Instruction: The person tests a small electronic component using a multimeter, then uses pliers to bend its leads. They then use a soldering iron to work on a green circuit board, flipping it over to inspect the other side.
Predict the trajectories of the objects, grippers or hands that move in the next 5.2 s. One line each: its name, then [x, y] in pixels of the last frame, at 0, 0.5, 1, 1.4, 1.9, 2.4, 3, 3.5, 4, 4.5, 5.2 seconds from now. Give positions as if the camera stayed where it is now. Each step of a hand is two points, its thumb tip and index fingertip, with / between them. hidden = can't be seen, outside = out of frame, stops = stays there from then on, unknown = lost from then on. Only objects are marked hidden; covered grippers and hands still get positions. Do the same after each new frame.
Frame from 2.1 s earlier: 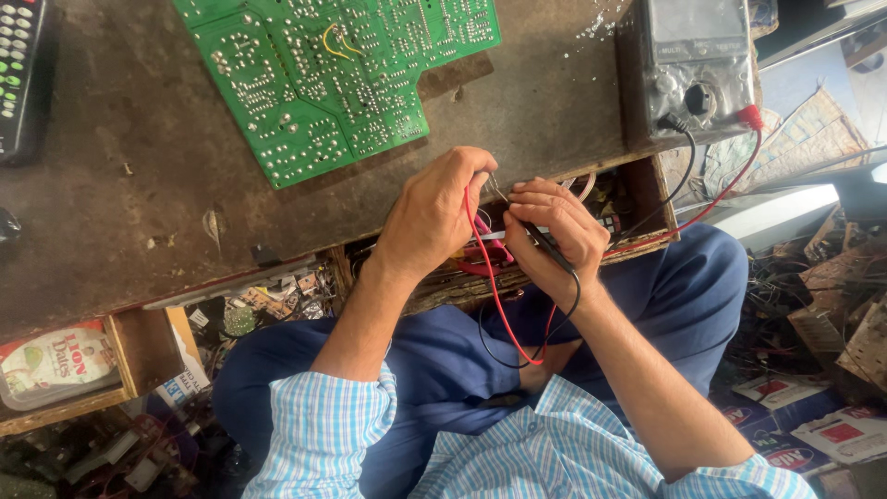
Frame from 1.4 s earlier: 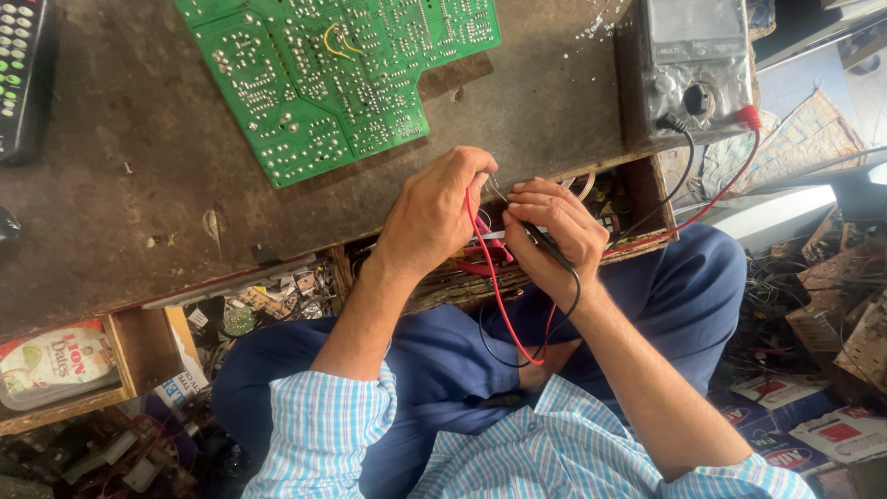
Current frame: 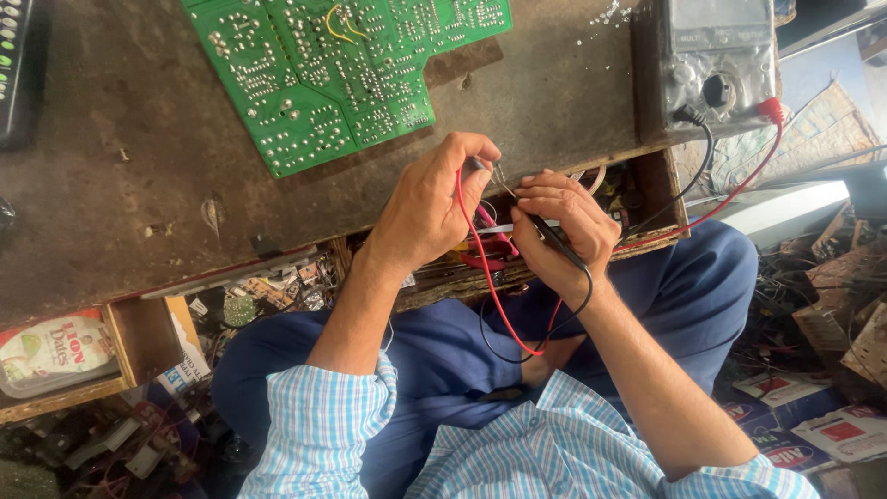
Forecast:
red test probe: [464, 166] [462, 162] [473, 176] [478, 188] stops

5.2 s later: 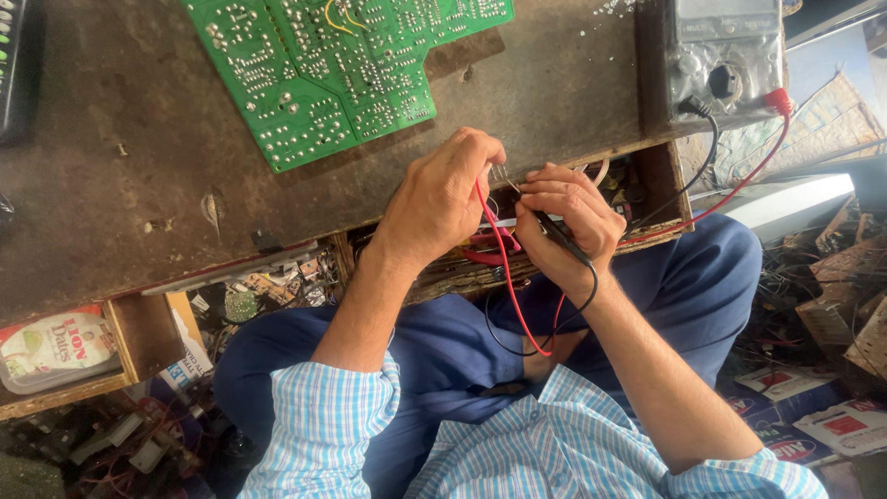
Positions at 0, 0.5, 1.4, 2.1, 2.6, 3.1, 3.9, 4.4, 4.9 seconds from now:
grey plastic-wrapped multimeter: [725, 43] [725, 43] [725, 43] [717, 58] [708, 144] [553, 332] outside outside outside
red test probe: [480, 182] [477, 179] [576, 297] [654, 299] [808, 282] [586, 208] [52, 30] stops
black test probe: [553, 229] [549, 226] [615, 277] [688, 278] [607, 152] outside [82, 36] stops
small black three-legged transistor: [496, 166] [495, 163] [498, 146] [498, 146] [498, 146] [498, 146] [498, 146] [498, 146] [525, 128]
circuit board with green underside: [344, 25] [344, 25] [344, 25] [344, 25] [344, 25] [344, 25] [344, 25] [344, 25] [352, 7]
left hand: [480, 163]/[490, 153] [480, 162]/[488, 152] [584, 302]/[612, 243] [697, 64]/[787, 47] [631, 157]/[823, 70] [519, 381]/[407, 245] outside outside outside
right hand: [521, 199]/[527, 197] [515, 200]/[523, 194] [586, 311]/[600, 270] [719, 287]/[735, 260] outside [347, 110]/outside [647, 264]/[653, 222] [567, 210]/[571, 176] [538, 133]/[549, 122]

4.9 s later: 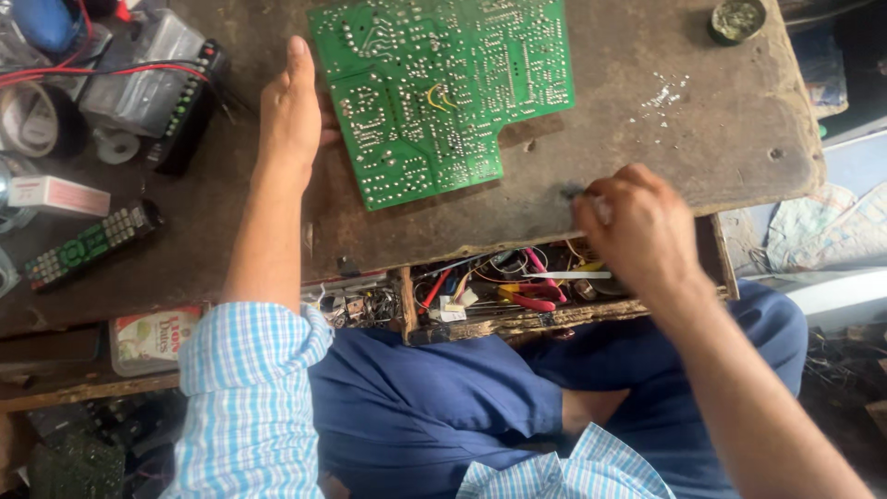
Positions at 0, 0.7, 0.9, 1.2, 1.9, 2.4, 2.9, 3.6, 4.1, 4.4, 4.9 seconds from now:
small black three-legged transistor: [572, 194] [626, 143] stops
circuit board with green underside: [439, 93] [441, 113] [466, 141] [458, 171] [460, 170] [458, 168] stops
metal tweezers: [571, 274] [571, 274] [561, 279] [563, 275] [606, 247] [534, 151] [516, 178] [517, 185] [507, 188] [511, 178] [510, 180]
left hand: [295, 41]/[331, 82] [310, 64]/[345, 98] [316, 107]/[351, 150] [323, 152]/[365, 178] [331, 167]/[372, 176] [331, 163]/[370, 164] [330, 162]/[373, 164] [326, 162]/[365, 158] stops
right hand: [584, 199]/[595, 190] [581, 310]/[592, 288] [562, 315]/[563, 282] [575, 309]/[574, 282] [572, 241]/[573, 208] [489, 142]/[501, 136] [471, 148]/[486, 158] stops

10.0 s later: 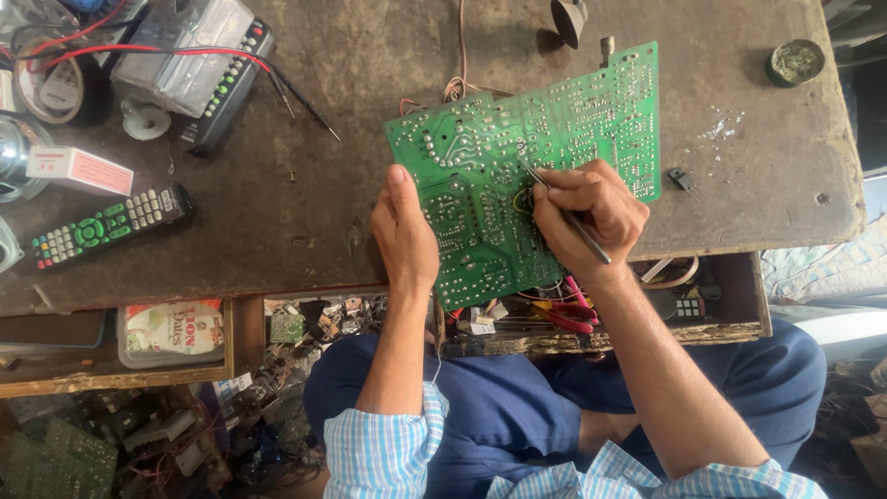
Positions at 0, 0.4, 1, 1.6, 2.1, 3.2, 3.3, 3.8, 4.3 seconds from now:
small black three-legged transistor: [679, 177] [679, 177] [679, 177] [679, 177] [679, 177] [676, 188] [675, 185] [677, 234] [625, 286]
circuit board with green underside: [521, 184] [520, 186] [520, 186] [501, 187] [448, 41] [509, 172] [512, 181] [528, 198] [536, 195]
metal tweezers: [570, 216] [574, 216] [581, 215] [655, 307] [601, 297] stops
left hand: [393, 170]/[424, 168] [393, 170]/[424, 168] [401, 168]/[426, 176] [412, 179]/[424, 168] outside [582, 222]/[627, 175] [589, 223]/[633, 174] [623, 246]/[654, 191] [654, 297]/[641, 286]
right hand: [546, 180]/[562, 200] [545, 181]/[561, 203] [555, 191]/[574, 202] [690, 331]/[691, 304] [668, 308]/[679, 306] [683, 205]/[701, 187] [672, 194]/[691, 179] [688, 245]/[689, 232] [648, 296]/[655, 264]

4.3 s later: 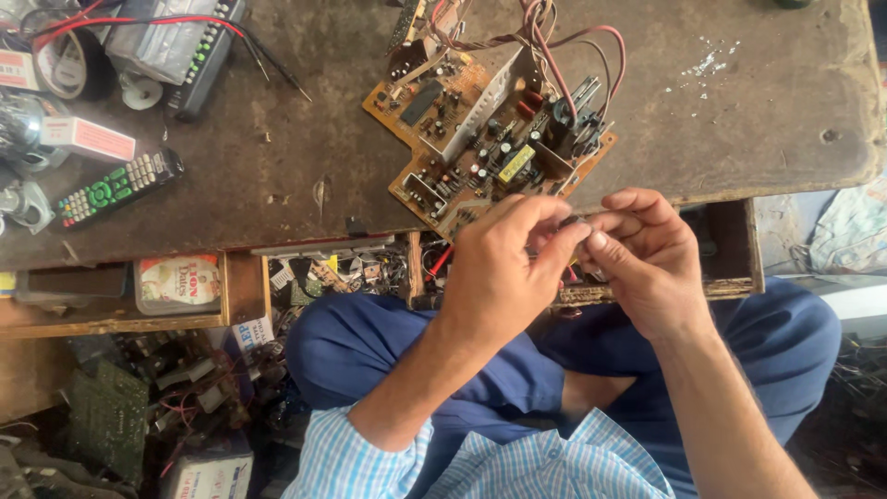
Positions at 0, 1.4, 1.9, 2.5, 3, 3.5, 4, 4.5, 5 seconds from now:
small black three-legged transistor: [571, 223] [487, 99] [486, 101] [491, 95] [482, 96] hidden hidden hidden hidden
left hand: [581, 228]/[569, 217] [499, 110]/[492, 103] [497, 111]/[489, 103] [505, 102]/[497, 96] [500, 91]/[489, 77] [497, 88]/[486, 68] [490, 87]/[478, 66] [252, 193]/[230, 178] [207, 189]/[193, 182]
right hand: [600, 236]/[609, 202] [597, 252]/[610, 245] [596, 251]/[609, 245] [596, 251]/[608, 245] [596, 252]/[609, 246] [599, 252]/[608, 244] [608, 255]/[616, 246] [724, 256]/[732, 241] [665, 230]/[672, 229]

